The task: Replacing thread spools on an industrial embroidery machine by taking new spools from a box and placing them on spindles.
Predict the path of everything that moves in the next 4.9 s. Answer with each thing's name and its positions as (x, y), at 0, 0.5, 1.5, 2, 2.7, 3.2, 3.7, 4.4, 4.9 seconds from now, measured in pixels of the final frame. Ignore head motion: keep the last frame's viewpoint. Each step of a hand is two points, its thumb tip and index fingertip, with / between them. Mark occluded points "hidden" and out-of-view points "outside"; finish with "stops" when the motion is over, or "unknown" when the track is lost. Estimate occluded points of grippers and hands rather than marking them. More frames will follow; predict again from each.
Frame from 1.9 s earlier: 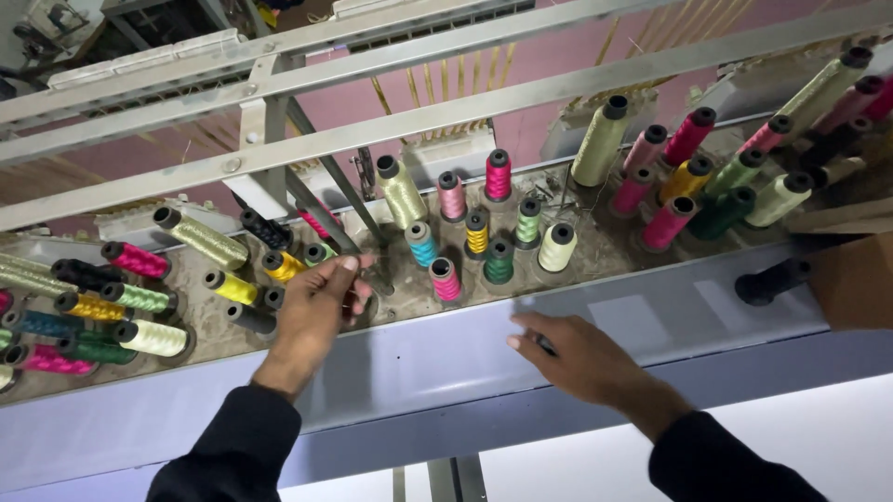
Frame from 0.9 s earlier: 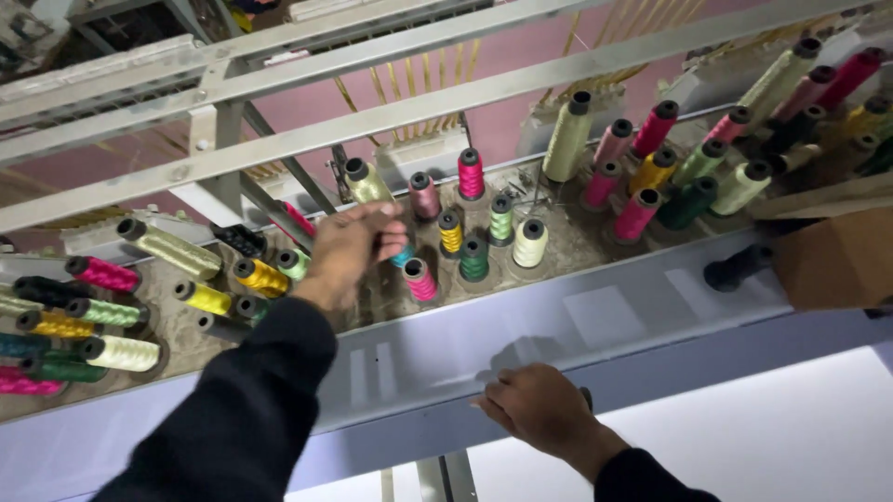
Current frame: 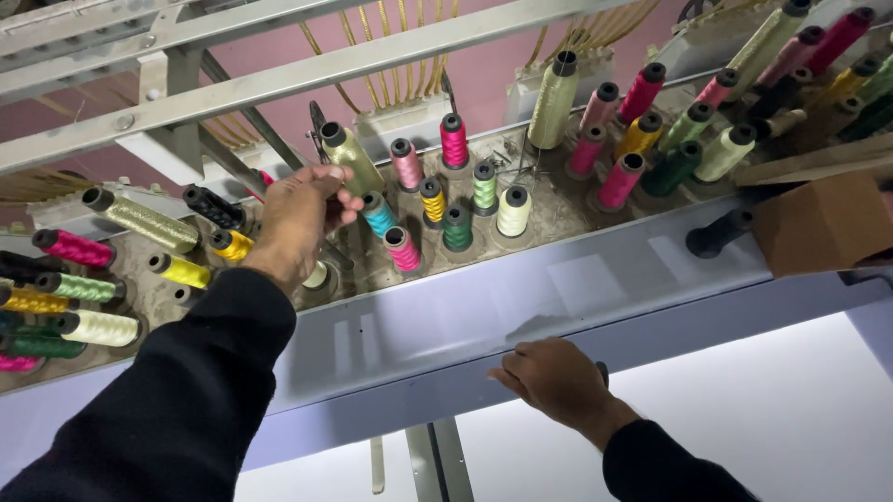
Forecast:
cardboard box of pink spools: (829, 223) (829, 223) (829, 223) (829, 223) outside outside outside outside outside
black thread spool: (600, 374) (605, 396) (598, 327) (572, 310) (542, 291) (555, 274) (554, 285) stops
left hand: (336, 178)/(351, 174) (363, 172)/(371, 176) (502, 295)/(493, 344) (460, 326)/(459, 314) (548, 298)/(561, 276) (582, 300)/(596, 260) (537, 394)/(562, 357) outside/(162, 469) outside
right hand: (493, 375)/(519, 377) (497, 398)/(530, 402) (487, 345)/(509, 322) (511, 334)/(509, 320) (865, 245)/(852, 262) (793, 298)/(814, 270) (832, 399)/(836, 388) outside outside

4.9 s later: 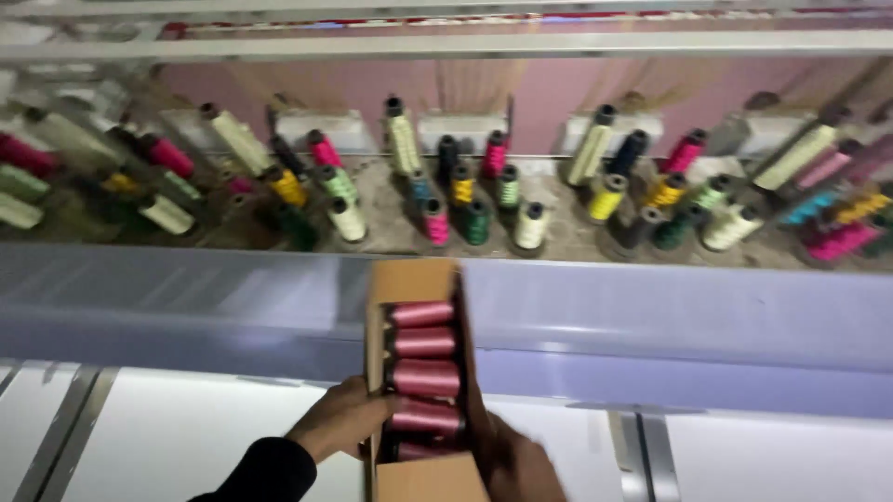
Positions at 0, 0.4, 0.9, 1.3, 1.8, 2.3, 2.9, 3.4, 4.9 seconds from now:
cardboard box of pink spools: (421, 379) (362, 306) (372, 290) (359, 287) stops
black thread spool: (628, 153) (628, 153) (628, 153) (628, 153) (628, 153) (628, 153) (649, 171) (670, 188) (820, 251)
pink thread spool: (424, 378) (424, 378) (361, 290) (440, 260) (589, 225) (567, 203) (597, 185) (632, 160) (658, 146)
left hand: (414, 410)/(399, 384) (423, 353)/(415, 354) (390, 316)/(407, 330) (446, 297)/(434, 235) (453, 278)/(445, 287) (560, 182)/(546, 196) (564, 176)/(569, 226) (622, 184)/(612, 167) (570, 155)/(577, 173)
right hand: (463, 451)/(464, 377) (406, 260)/(402, 254) (367, 277)/(386, 274) (460, 235)/(459, 243) (611, 216)/(561, 222) (615, 268)/(596, 281) (637, 173)/(628, 147) (672, 204)/(688, 177) (861, 243)/(859, 251)

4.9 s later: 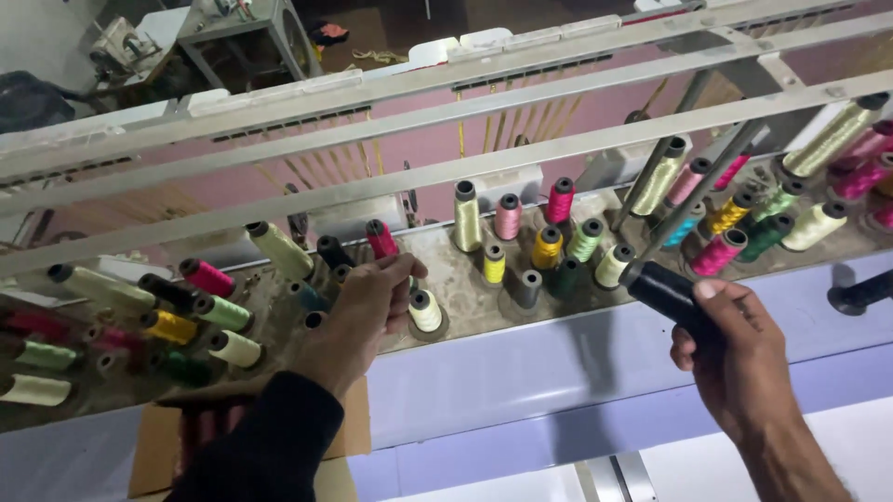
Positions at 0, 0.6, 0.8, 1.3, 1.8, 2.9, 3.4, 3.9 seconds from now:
black thread spool: (673, 297) (502, 391) (599, 328) (468, 201) (494, 260) (658, 378) (604, 421) (611, 362)
left hand: (410, 261)/(418, 280) (454, 280)/(467, 277) (418, 252)/(428, 272) (464, 252)/(469, 253) (474, 232)/(490, 226) (390, 347)/(375, 343) (535, 250)/(549, 262) (473, 251)/(440, 250)
right hand: (695, 292)/(699, 297) (519, 376)/(517, 370) (624, 313)/(624, 324) (466, 223)/(500, 179) (509, 289)/(499, 221) (626, 382)/(622, 377) (576, 420)/(586, 424) (583, 365)/(601, 365)

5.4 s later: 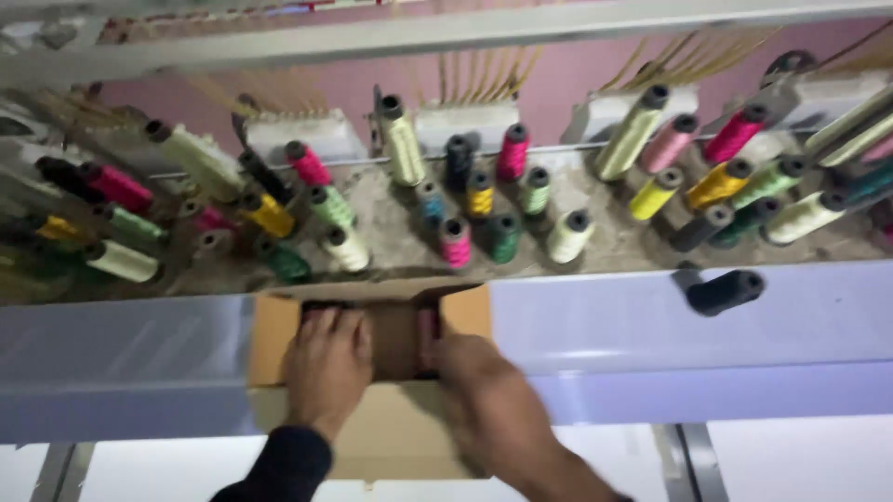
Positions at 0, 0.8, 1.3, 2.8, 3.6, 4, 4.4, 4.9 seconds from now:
cardboard box of pink spools: (374, 365) (162, 373) (91, 351) stops
black thread spool: (458, 162) (458, 162) (458, 162) (443, 182) (461, 280) (384, 370) (509, 317) (378, 149)
pink thread spool: hidden (145, 327) (255, 285) (288, 274) (450, 161) stops
left hand: (356, 346)/(360, 319) (48, 355)/(49, 308) (122, 296)/(187, 303) (303, 289)/(309, 278) (431, 180)/(443, 191) (403, 239)/(416, 260) (318, 185)/(328, 197) (333, 188)/(349, 207)
right hand: (462, 387)/(447, 349) (149, 338)/(167, 325) (272, 256)/(245, 263) (447, 168)/(444, 160) (497, 256)/(490, 274) (394, 312)/(357, 323) (519, 324)/(514, 288) (359, 185)/(401, 122)

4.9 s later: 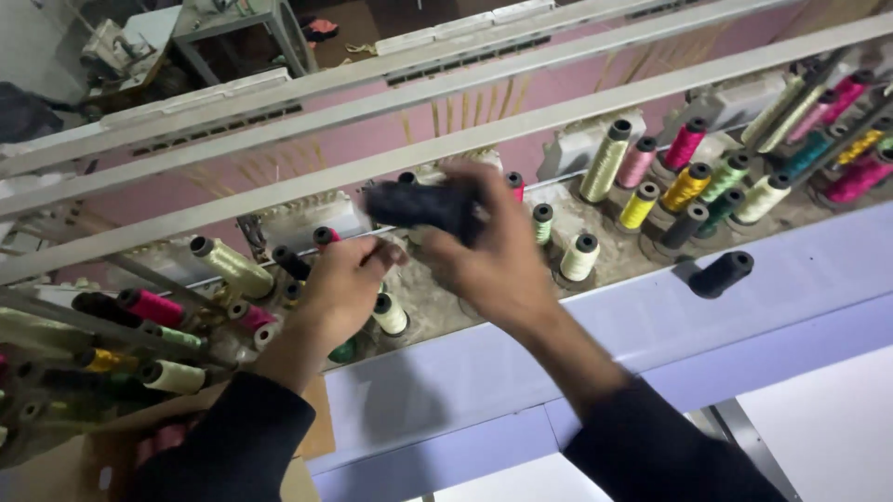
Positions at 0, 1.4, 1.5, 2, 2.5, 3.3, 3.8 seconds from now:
black thread spool: (426, 206) (670, 383) (667, 401) (603, 443) (587, 467) (607, 391) (597, 395)
left hand: (390, 248)/(404, 261) (345, 325)/(346, 336) (385, 340)/(365, 360) (513, 249)/(513, 241) (501, 265)/(475, 243) (519, 337)/(533, 336) (506, 383)/(507, 384)
right hand: (430, 239)/(453, 181) (590, 353)/(592, 356) (590, 368)/(608, 395) (562, 438)/(611, 468) (547, 464)/(605, 488) (558, 379)/(588, 417) (551, 379)/(583, 402)

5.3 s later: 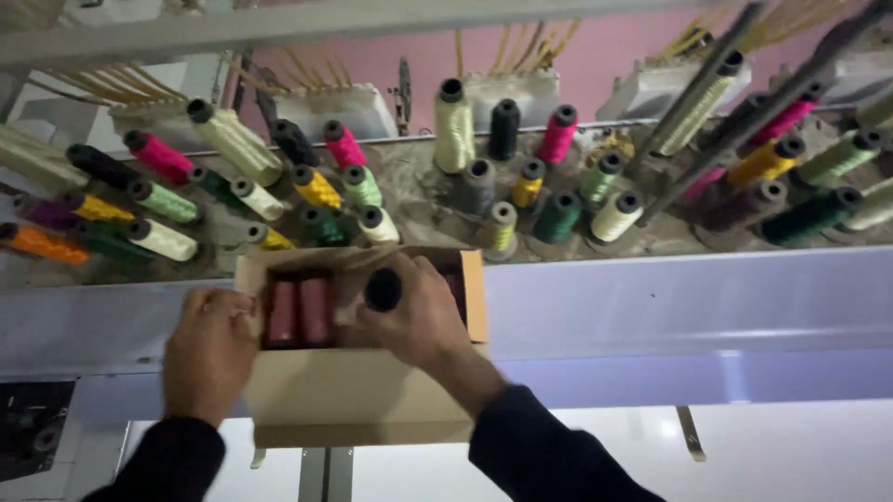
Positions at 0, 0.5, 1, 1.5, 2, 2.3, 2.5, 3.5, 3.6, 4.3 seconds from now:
cardboard box of pink spools: (363, 332) (315, 325) stops
black thread spool: (739, 119) (739, 119) (739, 119) (739, 119) (739, 119) (739, 119) (749, 134) (811, 236) (831, 256) outside
pink thread spool: (374, 297) (458, 292) (686, 273) (640, 269) (556, 203) (656, 229) (649, 229) (719, 125) stops
left hand: (243, 322)/(252, 310) (372, 279)/(440, 348) (431, 278)/(411, 326) (718, 275)/(671, 294) (620, 184)/(625, 210) (723, 241)/(707, 216) (709, 230)/(684, 210) (750, 159)/(752, 168) (751, 186)/(757, 196) (694, 181)/(708, 208)
right hand: (363, 314)/(377, 268) (494, 253)/(498, 271) (744, 270)/(637, 275) (699, 320)/(709, 315) (806, 267)/(784, 278) (727, 160)/(704, 154) (712, 106)/(694, 111) (863, 211)/(876, 202) outside/(881, 221) outside

